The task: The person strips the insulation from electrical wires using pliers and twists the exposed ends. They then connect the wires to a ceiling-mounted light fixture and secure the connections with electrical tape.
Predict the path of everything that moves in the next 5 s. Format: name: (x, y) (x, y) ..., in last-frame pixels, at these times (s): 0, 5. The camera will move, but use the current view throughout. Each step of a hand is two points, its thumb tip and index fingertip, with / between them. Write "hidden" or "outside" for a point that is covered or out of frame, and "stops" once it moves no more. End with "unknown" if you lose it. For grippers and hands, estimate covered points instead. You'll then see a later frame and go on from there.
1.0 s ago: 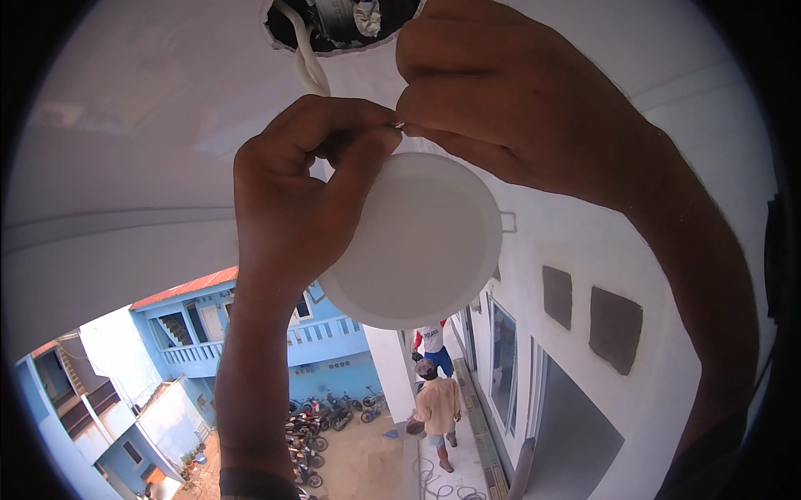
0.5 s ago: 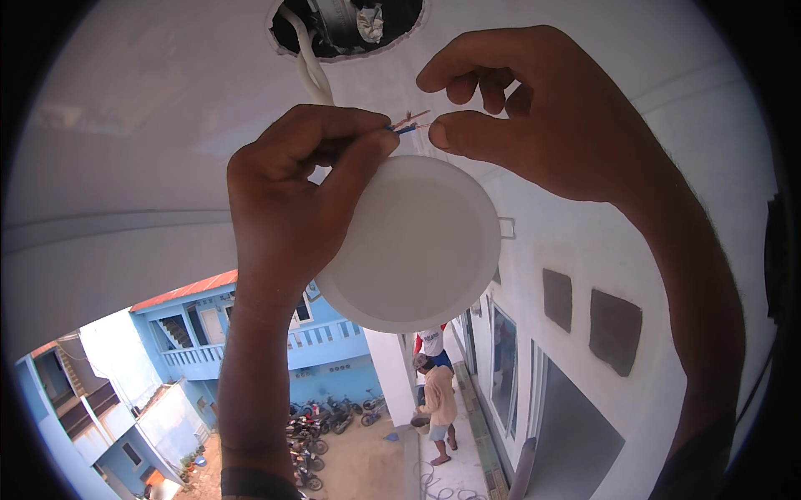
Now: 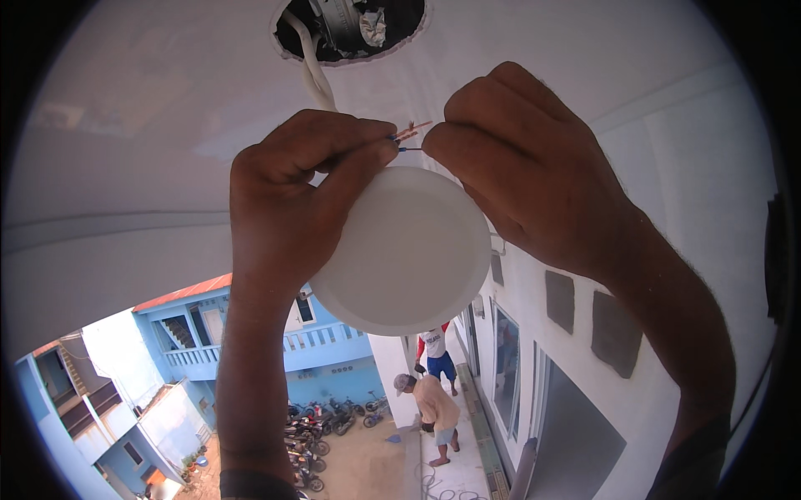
round white downlight: (399, 250) (346, 251)
left hand: (376, 155)/(381, 137) (341, 146)/(343, 123)
right hand: (445, 183)/(440, 152) outside

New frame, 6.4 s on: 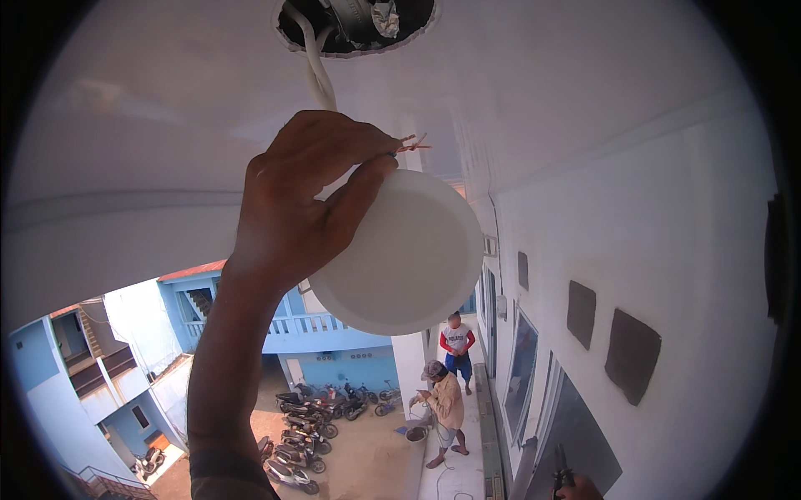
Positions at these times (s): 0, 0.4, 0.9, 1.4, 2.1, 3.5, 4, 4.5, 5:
round white downlight: (393, 251) (371, 260) (350, 263) (342, 261) (320, 244) (293, 231) (290, 225) (301, 231) (303, 239)
white cable with blue and black wires: (335, 119) (319, 123) (306, 127) (304, 127) (268, 114) (233, 95) (227, 77) (237, 84) (239, 85)
black and green pliers: (562, 472) (556, 206) (508, 161) (497, 160) (465, 178) (506, 148) (457, 67) (451, 73) (462, 84)
left hand: (379, 165)/(389, 148) (369, 171)/(382, 154) (356, 174)/(361, 161) (352, 175)/(352, 160) (324, 156)/(318, 141) (275, 133)/(298, 109) (275, 117)/(292, 92) (280, 128)/(296, 105) (278, 129)/(301, 103)
right hand: (554, 488)/(553, 485) (585, 253)/(568, 196) (564, 198)/(529, 158) (562, 188)/(532, 146) (527, 263)/(517, 167) (581, 222)/(543, 146) (579, 94)/outside (565, 77)/outside (572, 92)/outside

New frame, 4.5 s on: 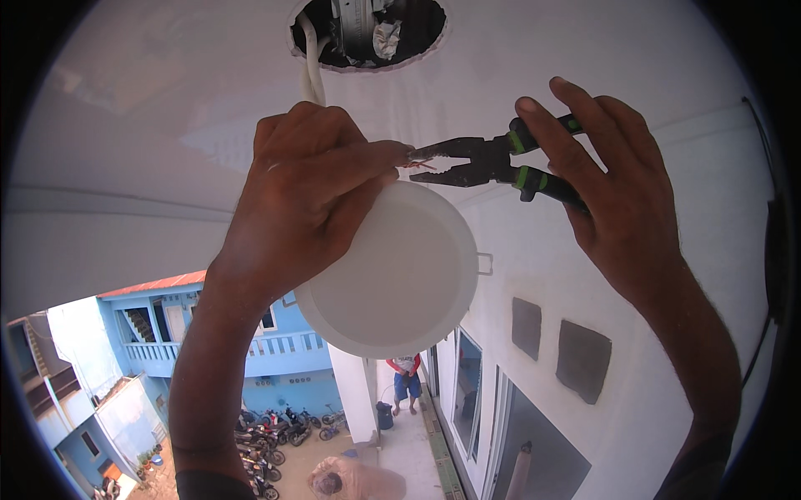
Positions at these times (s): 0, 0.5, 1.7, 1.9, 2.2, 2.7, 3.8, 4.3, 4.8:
round white downlight: (386, 269) (392, 276) (378, 267) (380, 260) (403, 283) (405, 276) (424, 272) (434, 272) (429, 264)
white cable with blue and black wires: (325, 120) (332, 123) (342, 134) (353, 141) (371, 153) (362, 146) (367, 139) (379, 137) (378, 140)
black and green pliers: (504, 160) (506, 167) (512, 206) (509, 232) (517, 232) (516, 196) (540, 184) (533, 174) (527, 194)
left hand: (366, 175)/(387, 159) (368, 177)/(398, 160) (383, 194)/(399, 181) (390, 202)/(409, 188) (405, 206)/(422, 194) (403, 196)/(415, 188) (405, 184)/(437, 172) (417, 182)/(442, 171) (410, 188)/(432, 180)
right hand: (568, 169)/(525, 110) (569, 177)/(527, 115) (547, 246)/(555, 232) (545, 288)/(545, 296) (550, 313)/(545, 251) (578, 225)/(551, 161) (571, 225)/(555, 177) (586, 191)/(559, 138) (559, 230)/(547, 194)

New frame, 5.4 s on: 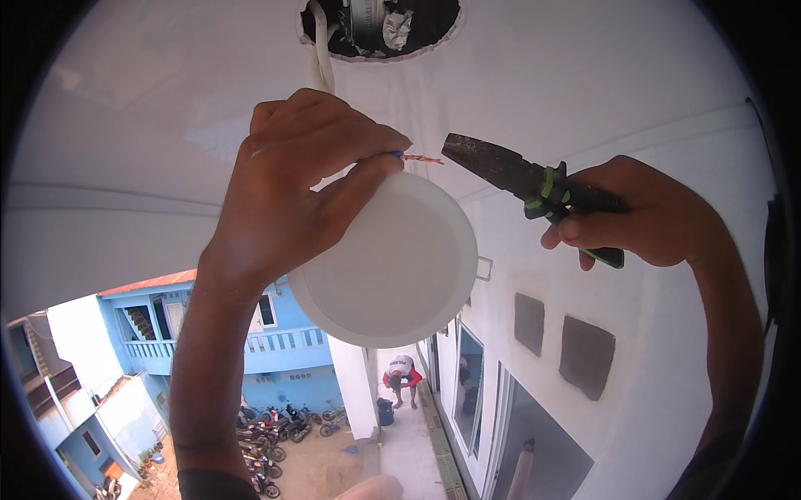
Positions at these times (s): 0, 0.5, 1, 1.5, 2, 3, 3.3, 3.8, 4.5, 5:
round white downlight: (382, 259) (377, 259) (366, 256) (357, 232) (380, 262) (408, 267) (412, 274) (420, 274) (424, 279) (402, 278)
white cable with blue and black wires: (332, 109) (320, 103) (329, 99) (325, 93) (330, 98) (362, 130) (362, 136) (373, 137) (378, 141) (358, 141)
black and green pliers: (536, 186) (517, 155) (515, 167) (516, 192) (560, 203) (538, 466) (532, 442) (520, 397) (513, 194) (506, 484)
left hand: (369, 161)/(389, 146) (366, 156)/(388, 138) (370, 157)/(392, 139) (362, 153)/(386, 139) (387, 168)/(396, 147) (307, 144)/(309, 121) (375, 152)/(378, 130) (406, 169)/(411, 150) (419, 169)/(429, 151) (403, 171)/(410, 152)
right hand: (563, 228)/(560, 228) (590, 189)/(544, 118) (570, 201)/(551, 162) (563, 262)/(545, 258) (595, 252)/(606, 252) (522, 487)/(525, 485) outside (518, 416)/(509, 403) (503, 235)/(506, 233) (501, 474)/(489, 481)

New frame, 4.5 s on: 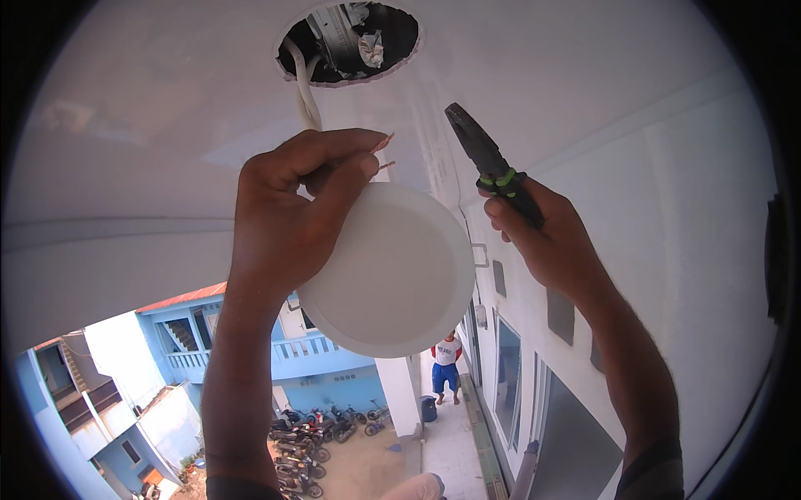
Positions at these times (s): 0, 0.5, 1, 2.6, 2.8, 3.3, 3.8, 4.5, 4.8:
round white downlight: (386, 270) (370, 270) (381, 268) (388, 266) (386, 262) (279, 251) stops
white cable with blue and black wires: (322, 141) (308, 145) (316, 141) (312, 143) (319, 142) (298, 145) hidden hidden hidden
black and green pliers: (496, 172) (527, 483) (537, 298) (417, 144) (420, 143) (535, 236) outside outside outside
left hand: (363, 161)/(375, 142) (349, 165)/(359, 146) (365, 161)/(371, 142) (354, 167)/(357, 143) (363, 165)/(367, 147) unknown
right hand: (487, 217)/(496, 216) (522, 472)/(510, 479) (538, 333)/(528, 306) (413, 192)/(425, 160) (440, 175)/(443, 159) (519, 274)/(530, 285) outside outside outside

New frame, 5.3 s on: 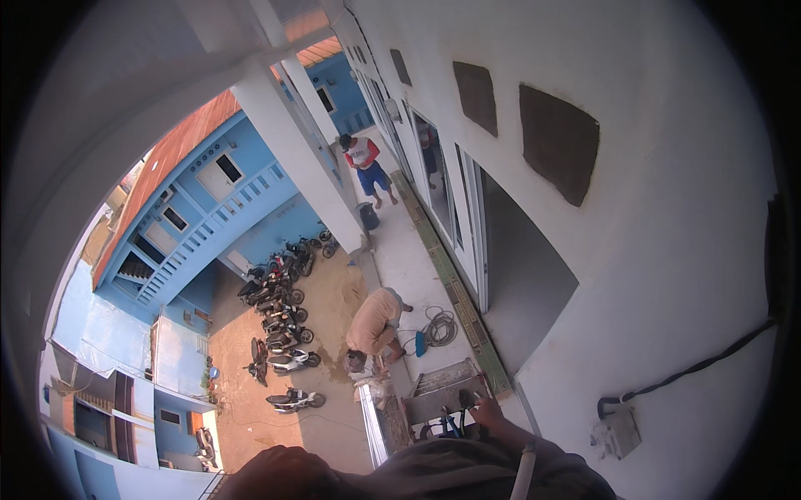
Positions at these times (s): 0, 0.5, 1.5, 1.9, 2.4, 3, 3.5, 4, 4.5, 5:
black electrical tape roll: (468, 399) (466, 398) (423, 393) (425, 391) (427, 386) (428, 384) (418, 387) hidden hidden hidden
left hand: outside/(338, 495) (273, 479)/(282, 464) (406, 394)/(409, 384) (406, 389)/(410, 380) (410, 393)/(411, 382) (415, 389)/(418, 378) (411, 394)/(416, 381) (375, 329)/(374, 318) (378, 353)/(373, 344) (362, 384)/(357, 383)
right hand: (469, 411)/(475, 405) (462, 387)/(465, 382) (413, 407)/(418, 392) (415, 404)/(419, 392) (419, 403)/(422, 391) (425, 400)/(425, 388) (422, 400)/(419, 395) (420, 400)/(405, 394) (411, 409)/(389, 404) (370, 390)/(360, 383)

